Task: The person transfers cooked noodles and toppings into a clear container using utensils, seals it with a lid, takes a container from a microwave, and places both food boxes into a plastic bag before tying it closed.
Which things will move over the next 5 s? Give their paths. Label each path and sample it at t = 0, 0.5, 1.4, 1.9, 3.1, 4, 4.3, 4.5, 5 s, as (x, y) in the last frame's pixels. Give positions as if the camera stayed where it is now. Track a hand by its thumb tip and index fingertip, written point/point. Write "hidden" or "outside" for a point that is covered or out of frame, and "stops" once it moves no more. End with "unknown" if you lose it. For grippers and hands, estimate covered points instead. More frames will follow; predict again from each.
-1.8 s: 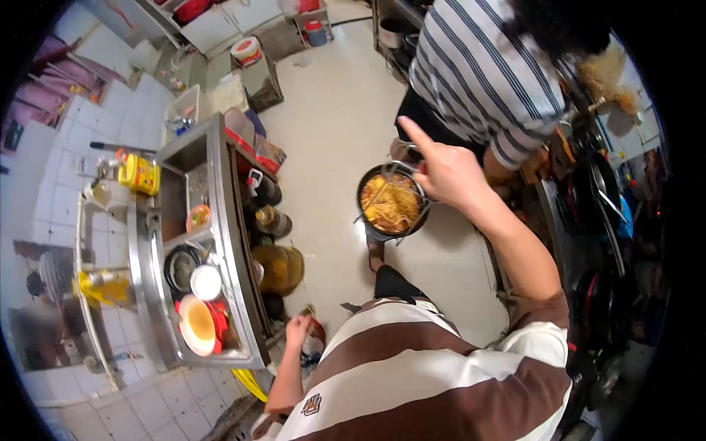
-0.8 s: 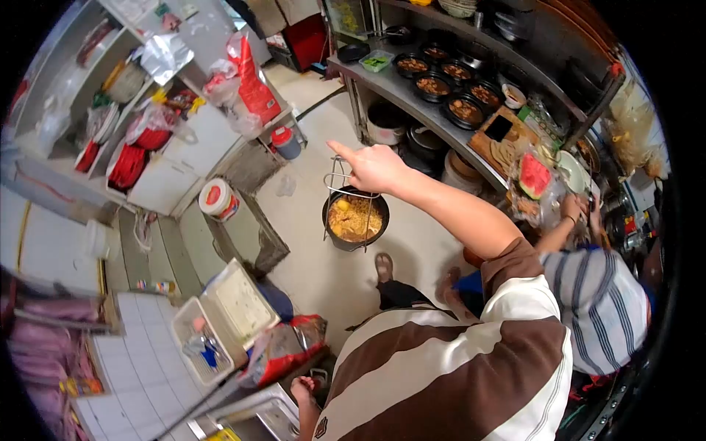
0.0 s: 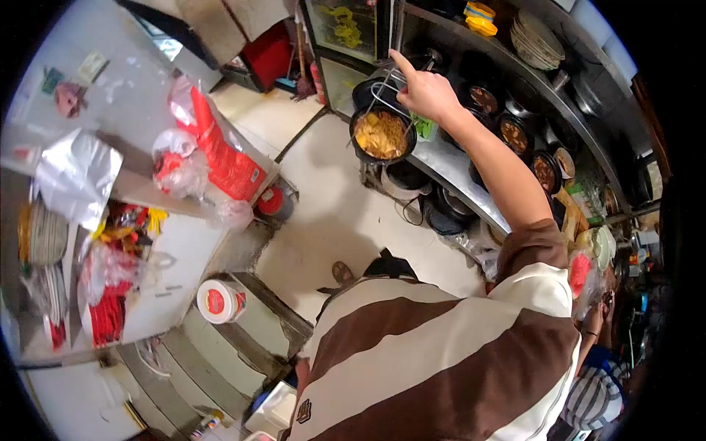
black clay pot of noodles: (383, 135) (379, 94) stops
metal wire pot lifter: (386, 97) (376, 55) (377, 37) (597, 143) hidden hidden hidden hidden hidden
long metal ladle with dark handle: hidden hidden (408, 63) (408, 63) (408, 63) (408, 63) (405, 68) (411, 68) (421, 56)
left hand: (303, 357)/(308, 359) (280, 284)/(283, 288) (279, 157)/(281, 163) (316, 146)/(316, 152) outside outside (249, 54)/(238, 39) (276, 108)/(274, 105) (305, 96)/(309, 94)
right hand: (404, 91)/(394, 50) (388, 53)/(377, 25) (388, 43)/(389, 22) (590, 134)/(598, 144) (554, 133)/(560, 131) (408, 64)/(415, 67) (392, 58)/(412, 56) (388, 59)/(402, 62) (408, 55)/(415, 55)

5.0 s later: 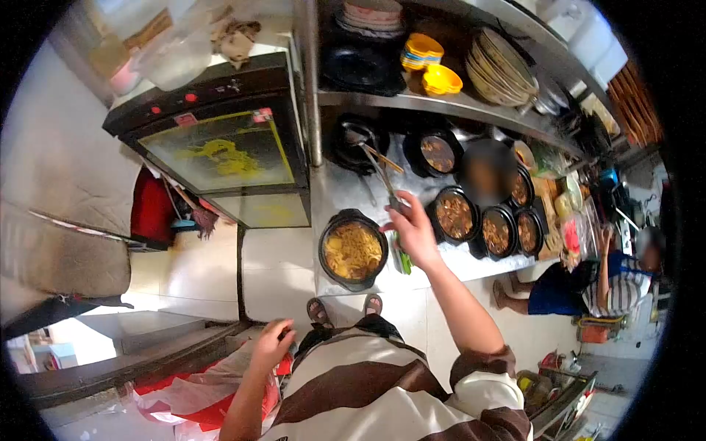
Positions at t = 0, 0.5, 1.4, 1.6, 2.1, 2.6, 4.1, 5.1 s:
long metal ladle with dark handle: (382, 176) (485, 272) (394, 254) (389, 256) (401, 268) (406, 279) (417, 278) (452, 274)
left hand: (292, 333)/(290, 323) (419, 288)/(428, 276) (351, 291)/(347, 285) (350, 289)/(348, 284) (357, 286)/(355, 281) (356, 285)/(354, 279) (361, 284)/(357, 277) (363, 285)/(360, 279)
right hand: (392, 211)/(393, 197) (497, 312)/(488, 301) (419, 289)/(418, 269) (416, 288)/(413, 270) (416, 300)/(415, 288) (429, 294)/(423, 299) (450, 292)/(444, 298) (479, 297)/(464, 293)

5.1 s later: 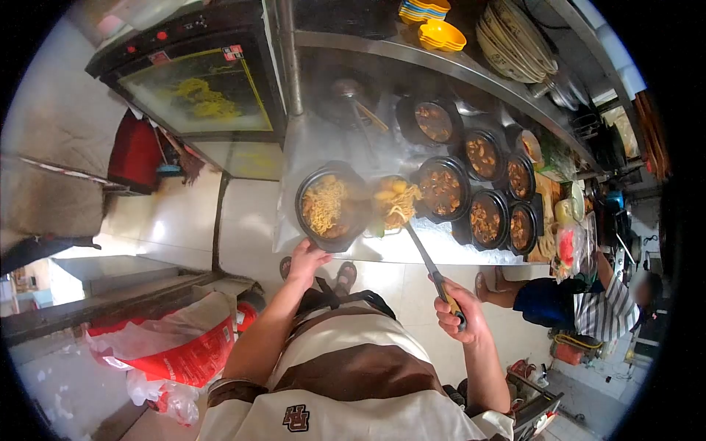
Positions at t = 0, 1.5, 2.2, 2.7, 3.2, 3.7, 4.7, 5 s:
long metal ladle with dark handle: (422, 251) (376, 231) (358, 219) (360, 229) stops
left hand: (326, 248)/(324, 241) (321, 246)/(320, 240) (322, 240)/(317, 232) (261, 223)/(261, 216) unknown
right hand: (450, 286)/(434, 277) (392, 270)/(393, 245) (379, 271)/(389, 245) (430, 252)/(425, 251) (444, 227)/(439, 223) (351, 239)/(360, 233) outside outside

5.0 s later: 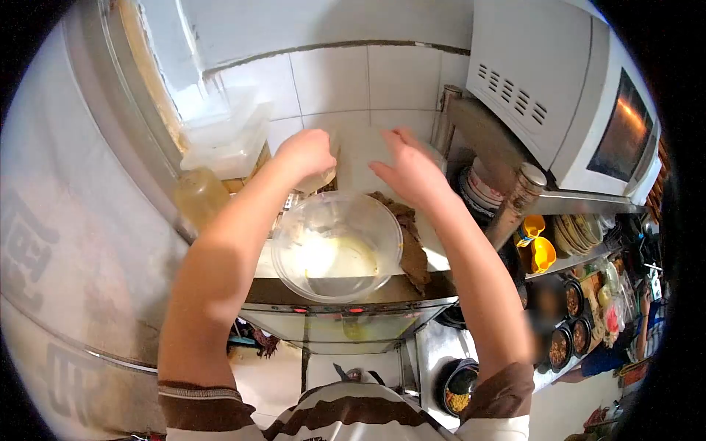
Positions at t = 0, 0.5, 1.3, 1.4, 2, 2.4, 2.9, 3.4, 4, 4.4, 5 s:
larger clear rectangular container: (417, 166) (417, 166) (417, 166) (417, 166) (417, 166) (415, 153) (413, 149) (422, 156) (417, 167) (420, 163) (469, 245)
clear rectangular plastic lid: hidden hidden (352, 172) (352, 172) (352, 172) (352, 172) (352, 172) (369, 174) (364, 176) (364, 178) (376, 153)
round clear plastic bowl: (336, 245) (336, 245) (336, 245) (347, 337) (286, 230) (292, 224) (294, 225) (295, 235) stops
left hand: (328, 163)/(324, 146) (308, 177)/(308, 175) (349, 283)/(351, 243) (331, 339)/(341, 302) (269, 182)/(281, 162) (319, 270)/(332, 240) (312, 261)/(321, 231) (373, 179)/(370, 172) (388, 174)/(374, 164) (381, 175)/(368, 167) (374, 132)/(382, 126)
right hand: (378, 164)/(388, 134) (346, 136)/(369, 128) (375, 302)/(375, 278) (392, 351)/(396, 311) (397, 188)/(393, 184) (389, 183)/(387, 181) (386, 185)/(385, 184) (413, 131)/(429, 115) (407, 148)/(428, 152) (405, 135)/(433, 129) (522, 304)/(506, 264)

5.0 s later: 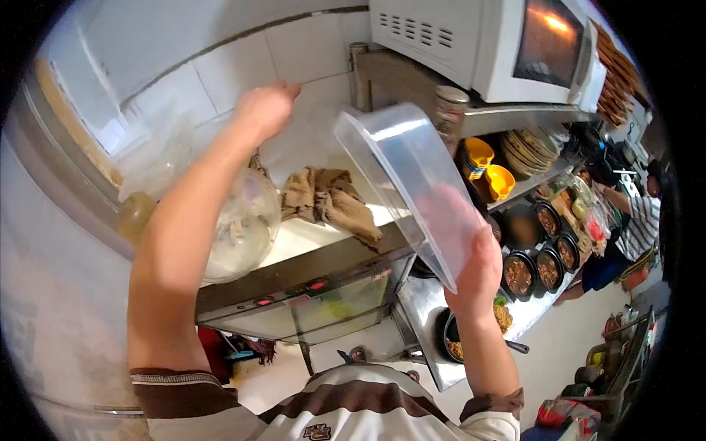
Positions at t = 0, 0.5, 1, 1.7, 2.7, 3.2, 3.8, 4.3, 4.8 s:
larger clear rectangular container: (410, 187) (568, 317) (459, 388) (570, 343) (590, 311) (566, 300) (549, 315) stops
clear rectangular plastic lid: (292, 127) (250, 95) (365, 392) (423, 369) (515, 238) stops
left hand: (284, 107)/(292, 100) (241, 81)/(237, 62) (348, 399)/(347, 395) (408, 381)/(408, 379) (516, 243)/(508, 240) (539, 334)/(536, 337) (481, 358)/(480, 357) (460, 356)/(459, 356) (508, 332)/(507, 334)
right hand: (477, 226)/(449, 191) (580, 328)/(552, 304) (471, 368)/(441, 370) (576, 345)/(557, 348) (594, 325)/(579, 326) (570, 305)/(557, 315) (554, 314)/(541, 327) (548, 322)/(536, 334) (552, 318)/(540, 330)

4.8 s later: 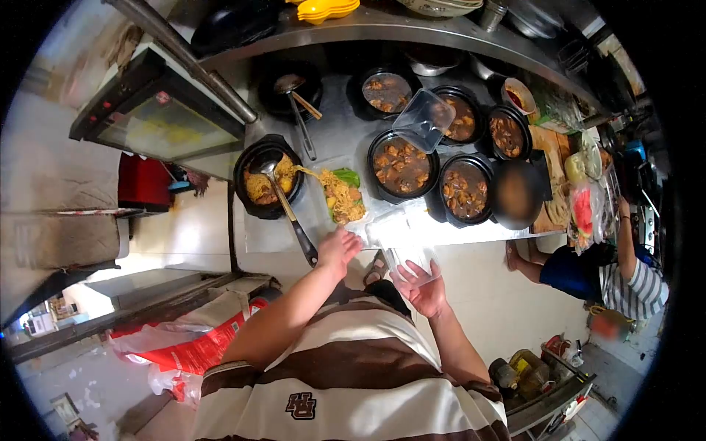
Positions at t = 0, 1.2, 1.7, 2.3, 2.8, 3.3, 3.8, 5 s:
clear rectangular food container with greens: (343, 195) (338, 198) (367, 198) (362, 179) (376, 177) (369, 177) (348, 183) (367, 177)
larger clear rectangular container: (399, 245) hidden (301, 192) stops
left hand: (343, 227)/(348, 232) (319, 239)/(323, 239) (346, 245)/(354, 249) (348, 248)/(353, 252) (344, 253)/(349, 257) (335, 258)/(342, 262) (321, 268)/(329, 272) (320, 240)/(319, 231)
right hand: (434, 260)/(408, 263) (366, 223)/(335, 227) (387, 199)/(359, 199) (345, 168)/(371, 169) (379, 171)/(389, 172) (363, 193)/(379, 178) (340, 218)/(350, 178) (371, 197)/(367, 181)

